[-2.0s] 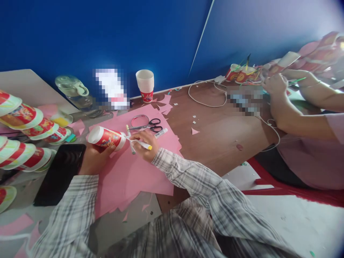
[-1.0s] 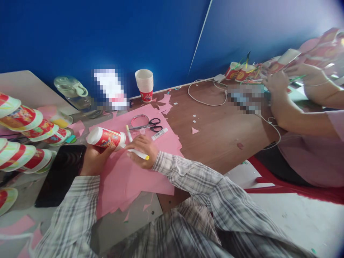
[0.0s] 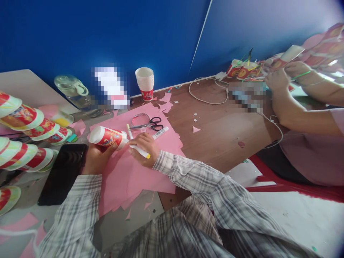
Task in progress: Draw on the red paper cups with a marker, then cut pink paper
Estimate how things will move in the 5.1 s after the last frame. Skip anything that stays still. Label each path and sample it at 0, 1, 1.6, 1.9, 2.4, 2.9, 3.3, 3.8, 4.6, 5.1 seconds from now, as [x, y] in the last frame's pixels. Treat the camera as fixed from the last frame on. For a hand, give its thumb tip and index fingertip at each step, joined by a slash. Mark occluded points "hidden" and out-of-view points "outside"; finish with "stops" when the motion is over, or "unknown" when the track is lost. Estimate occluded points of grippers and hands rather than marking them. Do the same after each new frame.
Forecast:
right hand: [131, 150]/[127, 146] [132, 146]/[129, 143] [132, 146]/[130, 143] [131, 148]/[129, 145] [132, 143]/[131, 142] [131, 144]/[131, 143] [130, 154]/[127, 150] [131, 151]/[129, 146] [130, 153]/[127, 148] [133, 147]/[130, 143]

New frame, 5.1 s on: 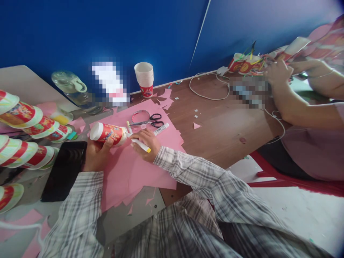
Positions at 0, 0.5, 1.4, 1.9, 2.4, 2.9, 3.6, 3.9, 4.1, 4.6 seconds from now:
right hand: [133, 144]/[130, 140] [133, 143]/[131, 140] [133, 144]/[131, 140] [132, 145]/[129, 141] [131, 149]/[127, 145] stops

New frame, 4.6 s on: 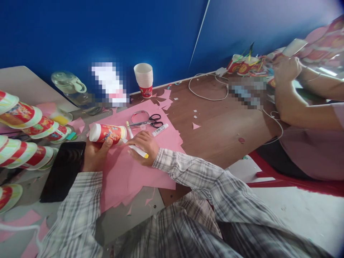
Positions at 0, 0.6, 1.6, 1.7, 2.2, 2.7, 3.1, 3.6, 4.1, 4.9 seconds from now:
white marker with yellow end: [138, 150] [138, 150] [140, 147] [140, 148] [139, 145] [140, 148] [141, 146] [141, 139] [141, 140] [137, 140]
right hand: [130, 150]/[126, 145] [130, 149]/[128, 145] [132, 147]/[129, 142] [132, 147]/[129, 143] [132, 145]/[130, 140] [131, 146]/[127, 143] [134, 145]/[131, 143] [135, 139]/[132, 130] [134, 139]/[131, 130] [132, 144]/[128, 132]

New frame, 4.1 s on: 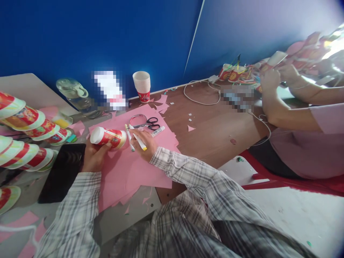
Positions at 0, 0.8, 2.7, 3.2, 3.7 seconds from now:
white marker with yellow end: [139, 141] [136, 141] [131, 144] [133, 147] [137, 146]
right hand: [133, 140]/[130, 132] [130, 145]/[127, 133] [130, 153]/[121, 140] [130, 153]/[122, 141] [130, 148]/[125, 141]

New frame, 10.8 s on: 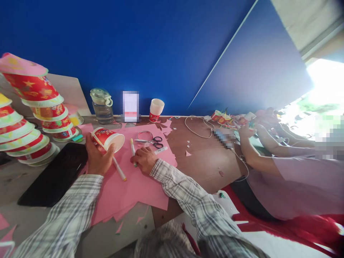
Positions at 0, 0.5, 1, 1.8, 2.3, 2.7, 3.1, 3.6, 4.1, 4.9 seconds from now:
red and white paper cup: hidden hidden [114, 142] [129, 148] [131, 149] stops
white marker with green end: [133, 151] [144, 141] [149, 139] [148, 145] [150, 145] [149, 147] [148, 148] [147, 149] [148, 149] [149, 152]
right hand: [135, 161]/[131, 161] [147, 144]/[145, 141] [156, 140]/[150, 138] [147, 146]/[147, 144] [152, 142]/[148, 146] [149, 146]/[145, 150] [146, 148]/[143, 152] [144, 150]/[142, 152] [146, 150]/[143, 152] [146, 154]/[144, 152]

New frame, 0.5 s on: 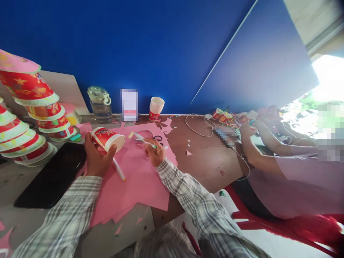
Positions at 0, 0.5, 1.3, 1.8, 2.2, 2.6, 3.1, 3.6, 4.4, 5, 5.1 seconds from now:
red and white paper cup: hidden [113, 141] [128, 148] [130, 149] stops
white marker with green end: [144, 140] [148, 139] [147, 145] [149, 145] [148, 147] [147, 148] [146, 149] [147, 149] stops
right hand: [147, 144]/[144, 140] [156, 139]/[150, 137] [146, 146]/[146, 144] [151, 142]/[147, 146] [148, 146]/[144, 150] [145, 149]/[142, 152] [143, 150]/[141, 152] [145, 151]/[142, 152] [145, 154]/[143, 153] [147, 151]/[145, 151] [146, 152]/[144, 152]

